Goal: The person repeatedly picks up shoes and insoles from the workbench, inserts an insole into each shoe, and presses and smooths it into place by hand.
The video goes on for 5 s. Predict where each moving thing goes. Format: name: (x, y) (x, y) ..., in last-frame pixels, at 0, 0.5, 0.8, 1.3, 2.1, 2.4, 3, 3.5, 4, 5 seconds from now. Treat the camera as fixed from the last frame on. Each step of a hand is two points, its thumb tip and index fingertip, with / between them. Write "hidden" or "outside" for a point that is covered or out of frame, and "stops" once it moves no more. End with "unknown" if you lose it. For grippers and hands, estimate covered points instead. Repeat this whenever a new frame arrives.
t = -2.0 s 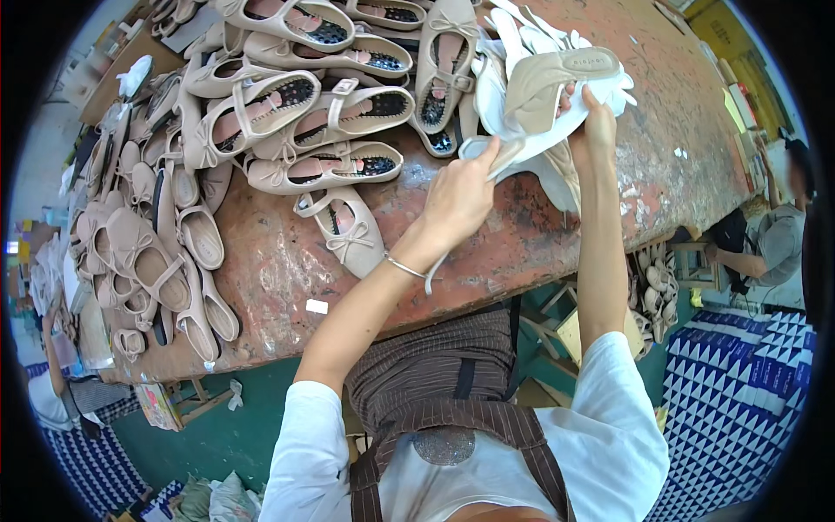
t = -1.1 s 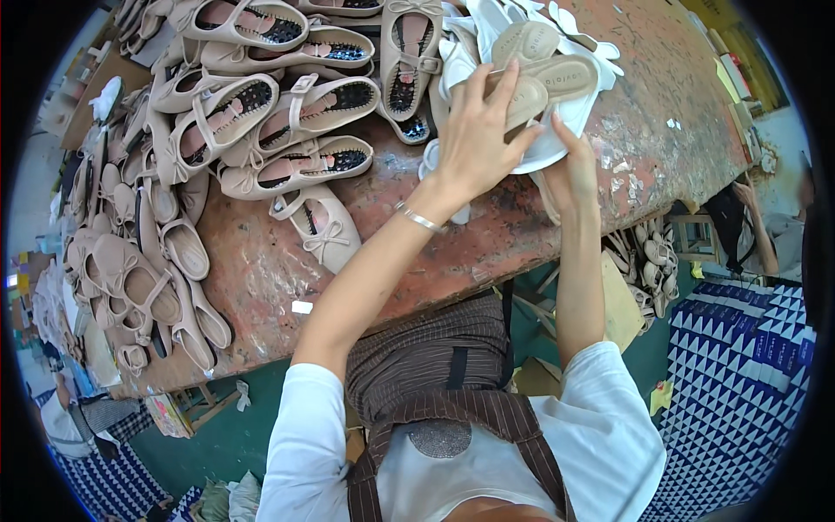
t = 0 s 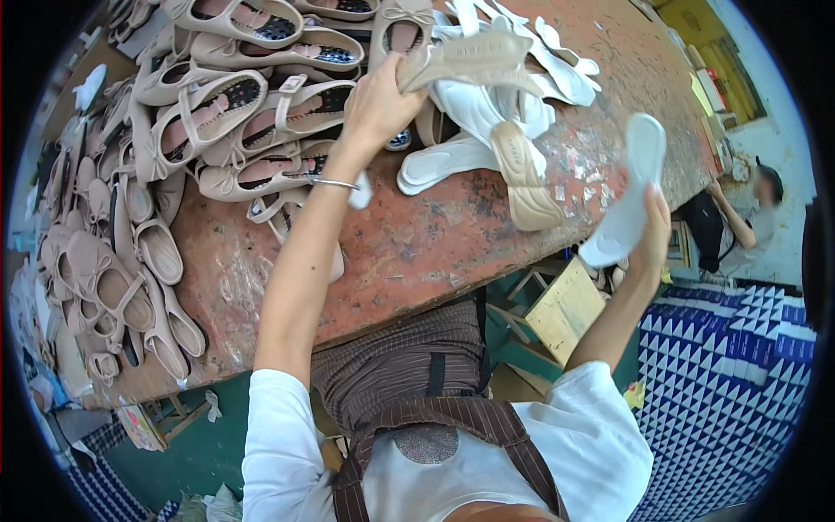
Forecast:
beige bow flat with strap: (202, 120) (202, 120) (199, 125) (211, 330) (341, 288) (338, 288) (334, 290) (344, 295) (344, 283) (385, 258)
beige insole with white underside: (630, 193) (515, 240) (478, 245) (335, 284) (429, 241) (395, 263) (357, 283) (363, 289) (354, 272) (388, 285)
beige insole with white underside: (467, 60) (467, 116) (446, 122) stops
left hand: (424, 82)/(409, 66) (447, 93)/(404, 64) (221, 128)/(211, 144) (201, 348)/(184, 336) (304, 310)/(273, 299) (319, 315)/(279, 297) (325, 316)/(285, 299) (296, 302)/(294, 303) (302, 311)/(305, 320) (429, 343)/(416, 308)
right hand: (649, 185)/(633, 171) (546, 211)/(509, 197) (496, 215)/(463, 205) (305, 269)/(296, 260) (450, 266)/(445, 226) (396, 283)/(371, 272) (341, 305)/(325, 303) (341, 321)/(313, 314) (372, 288)/(358, 275) (394, 325)/(379, 281)

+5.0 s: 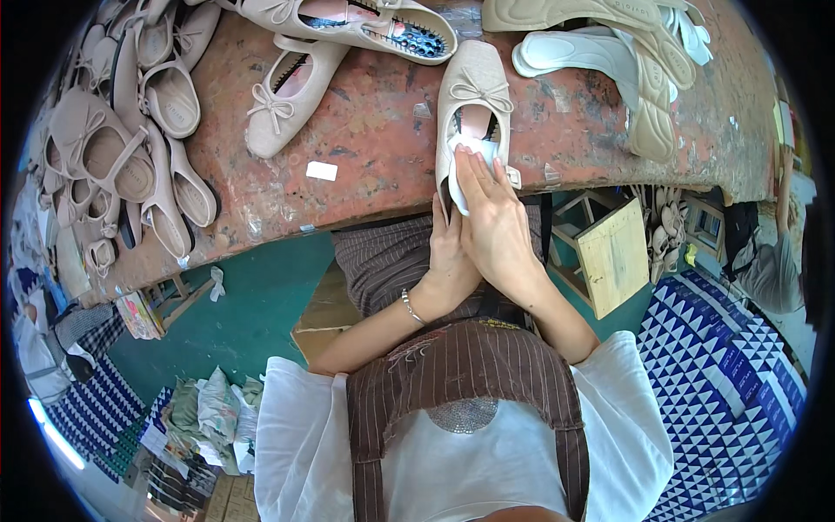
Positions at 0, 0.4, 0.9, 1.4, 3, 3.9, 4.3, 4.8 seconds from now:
beige bow flat with strap: outside outside outside outside outside (464, 189) (442, 178) (434, 178)
beige insole with white underside: (472, 157) (464, 137) (467, 123) (470, 107) hidden hidden hidden hidden
beige insole with white underside: (571, 9) (571, 9) (571, 9) (571, 9) (571, 7) (604, 139) (489, 178) (454, 177)
left hand: (492, 237)/(488, 193) (487, 227)/(484, 192) (491, 215)/(490, 185) (485, 207)/(485, 187) (45, 225)/(49, 207) (431, 153)/(450, 144) (384, 199)/(348, 163) (385, 195)/(351, 166)
right hand: (468, 207)/(462, 150) (472, 144)/(472, 103) (470, 156)/(478, 105) (474, 136)/(485, 94) (596, 9)/(585, 17) (632, 130)/(592, 121) (483, 200)/(468, 185) (430, 198)/(409, 185)

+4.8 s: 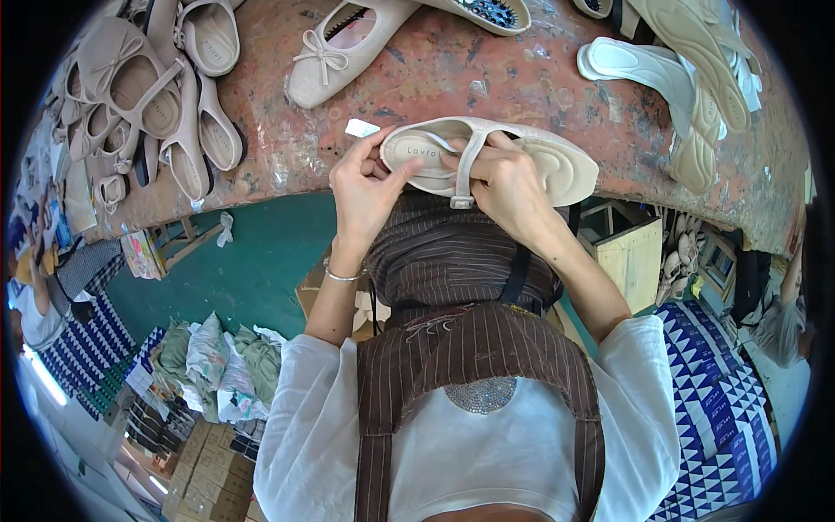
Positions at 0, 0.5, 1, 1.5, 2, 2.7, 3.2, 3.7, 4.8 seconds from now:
beige bow flat with strap: (480, 159) (482, 159) (516, 124) (522, 103) (524, 103) (527, 104) (526, 94) hidden hidden
beige bow flat with strap: (476, 10) (476, 10) (476, 10) (476, 10) (476, 10) (476, 10) (476, 10) (476, 10) (479, 123)
beige insole with white underside: (496, 162) (498, 163) (522, 115) (513, 101) (524, 113) (525, 99) hidden hidden hidden
beige insole with white underside: (698, 55) (698, 55) (698, 55) (698, 55) (698, 55) (698, 55) (698, 55) (693, 43) (640, 130)
left hand: (424, 166)/(393, 130) (388, 135)/(389, 134) (471, 192)/(457, 199) (506, 207)/(512, 171) (508, 204)/(512, 167) (516, 201)/(522, 168) (511, 193)/(520, 163) (62, 167)/(71, 164) (435, 104)/(417, 65)
right hand: (470, 178)/(451, 161) (470, 187)/(432, 167) (509, 47)/(558, 5) (526, 109)/(517, 86) (527, 142)/(521, 97) (531, 104)/(534, 75) (520, 95)/(521, 93) (705, 78)/(715, 67) (649, 147)/(620, 111)

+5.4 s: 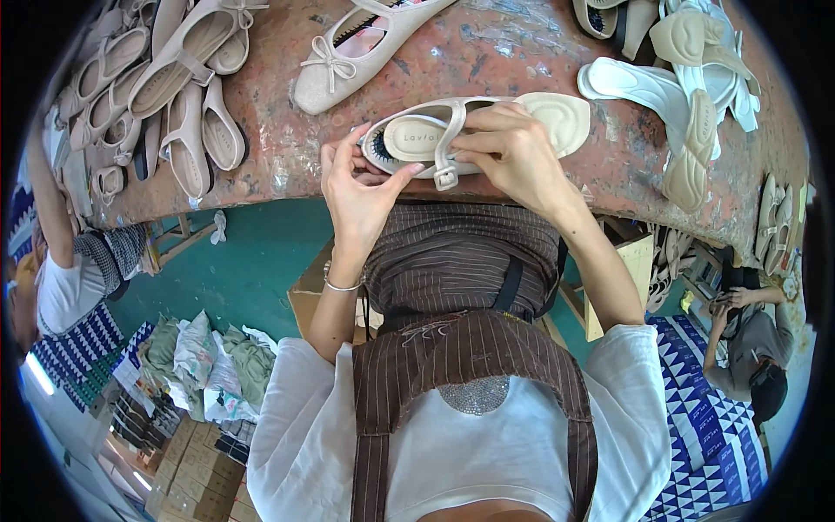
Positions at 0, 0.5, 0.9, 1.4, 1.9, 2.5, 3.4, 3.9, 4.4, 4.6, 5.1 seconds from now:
beige bow flat with strap: (459, 138) (453, 136) (456, 143) (458, 138) (470, 108) (464, 87) (466, 87) (224, 39) hidden hidden hidden
beige bow flat with strap: (365, 39) (365, 39) (365, 39) (365, 39) (365, 39) (365, 39) (365, 39) (365, 39) (390, 12) (445, 52) (438, 94)
beige insole with white underside: (489, 130) (467, 132) (472, 139) (475, 135) (473, 89) (454, 99) hidden hidden hidden hidden hidden
beige insole with white underside: (691, 154) (691, 154) (691, 154) (691, 154) (691, 154) (691, 154) (691, 154) (700, 137) (670, 187) (664, 191) (564, 180)
beige insole with white underside: (685, 55) (685, 55) (685, 55) (685, 55) (685, 55) (685, 55) (685, 55) (685, 55) (692, 77) (703, 84) (548, 25)
left hand: (415, 165)/(370, 126) (400, 150)/(374, 133) (389, 131)/(383, 134) (381, 130)/(380, 139) (513, 213)/(506, 166) (492, 204)/(491, 169) (486, 193)/(485, 168) (182, 192)/(180, 188) (404, 37)/(398, 7) (422, 79)/(438, 71) (586, 77)/(566, 80)
right hand: (470, 155)/(457, 141) (451, 152)/(440, 142) (453, 172)/(427, 155) (480, 162)/(464, 145) (484, 83)/(518, 12) (473, 123)/(469, 84) (461, 89)/(460, 63) (669, 134)/(710, 134) (699, 164)/(674, 154) (691, 168)/(673, 157) (581, 152)/(581, 123)

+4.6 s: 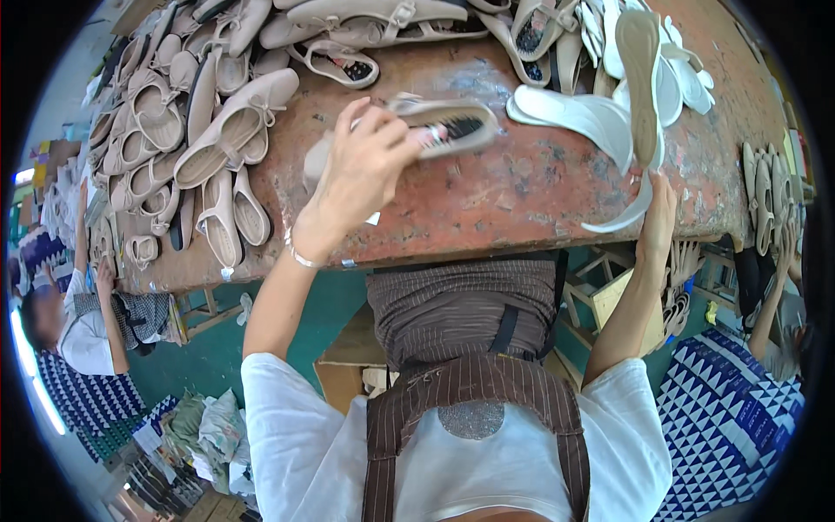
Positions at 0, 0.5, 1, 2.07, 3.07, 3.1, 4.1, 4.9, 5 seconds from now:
beige bow flat with strap: (411, 134) (409, 169) (409, 169) (370, 205) (366, 208) (367, 207) (400, 177) (406, 171) (409, 165)
beige insole with white underside: (637, 202) (536, 219) (648, 216) (398, 191) (394, 200) (396, 199) (420, 219) (415, 165) hidden
beige insole with white underside: (641, 85) (488, 89) (574, 86) (533, 160) stops
left hand: (398, 159)/(409, 150) (520, 123)/(511, 132) (504, 114)/(459, 87) (350, 233)/(303, 218) (320, 216)/(319, 219) (318, 216)/(318, 218) (464, 251)/(449, 209) (458, 248)/(450, 217) (457, 248)/(447, 217)
right hand: (651, 168)/(633, 166) (537, 189)/(536, 165) (666, 216)/(648, 183) (388, 211)/(373, 208) (365, 242)/(338, 234) (364, 243)/(337, 235) (433, 232)/(417, 204) (414, 187)/(411, 159) (411, 172)/(410, 152)

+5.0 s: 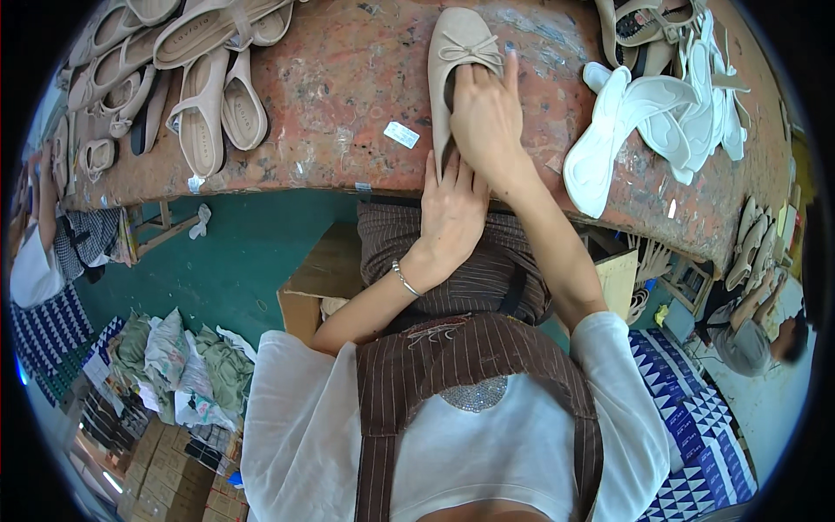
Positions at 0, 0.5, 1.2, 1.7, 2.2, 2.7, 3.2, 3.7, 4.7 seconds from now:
beige bow flat with strap: (463, 94) (442, 92) hidden hidden hidden hidden hidden hidden hidden
beige bow flat with strap: hidden hidden outside outside (612, 62) (468, 152) (456, 147) (458, 157) (493, 105)
beige insole with white underside: (598, 141) (598, 141) (576, 140) (611, 162) (641, 204) (512, 161) (469, 155) (477, 162) (493, 122)
left hand: (482, 195)/(480, 160) (475, 184)/(472, 158) outside outside (530, 112)/(515, 103) (386, 159)/(354, 131) (390, 152)/(368, 134) (373, 133)/(370, 135) (503, 214)/(502, 173)
right hand: (460, 101)/(464, 79) (445, 89)/(447, 85) (582, 148)/(606, 137) (638, 156)/(608, 123) (678, 205)/(649, 168) (503, 181)/(492, 166) (447, 170)/(428, 160) (425, 189)/(396, 165) (490, 145)/(487, 117)

